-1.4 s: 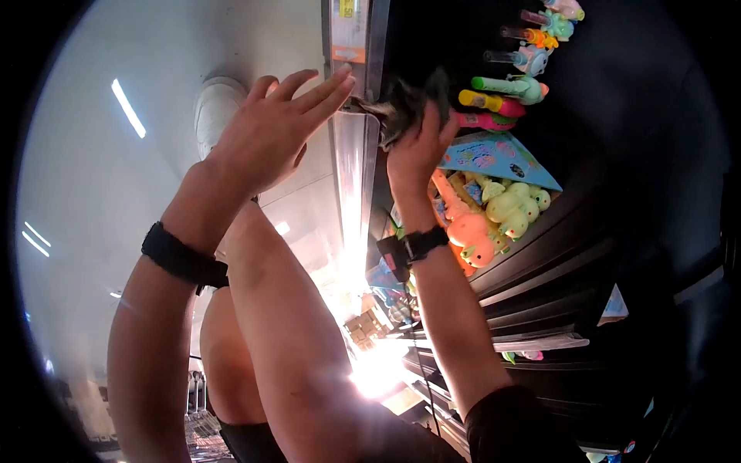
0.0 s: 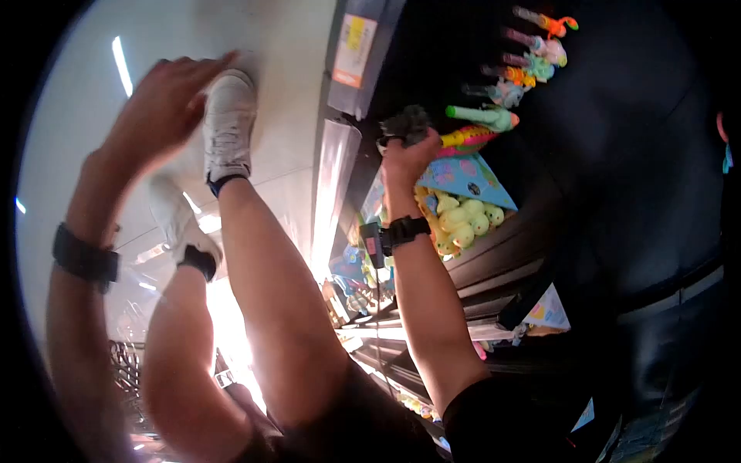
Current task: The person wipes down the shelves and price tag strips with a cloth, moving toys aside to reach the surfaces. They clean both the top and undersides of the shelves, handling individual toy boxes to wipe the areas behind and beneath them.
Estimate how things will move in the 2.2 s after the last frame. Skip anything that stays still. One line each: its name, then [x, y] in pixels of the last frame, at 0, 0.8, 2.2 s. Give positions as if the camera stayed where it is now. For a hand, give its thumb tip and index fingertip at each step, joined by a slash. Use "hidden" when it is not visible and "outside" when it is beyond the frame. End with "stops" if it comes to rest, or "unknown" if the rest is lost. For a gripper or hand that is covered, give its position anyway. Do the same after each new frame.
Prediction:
dark gray cleaning cloth: [405, 124] outside hidden
right hand: [397, 134]/[430, 122] outside unknown

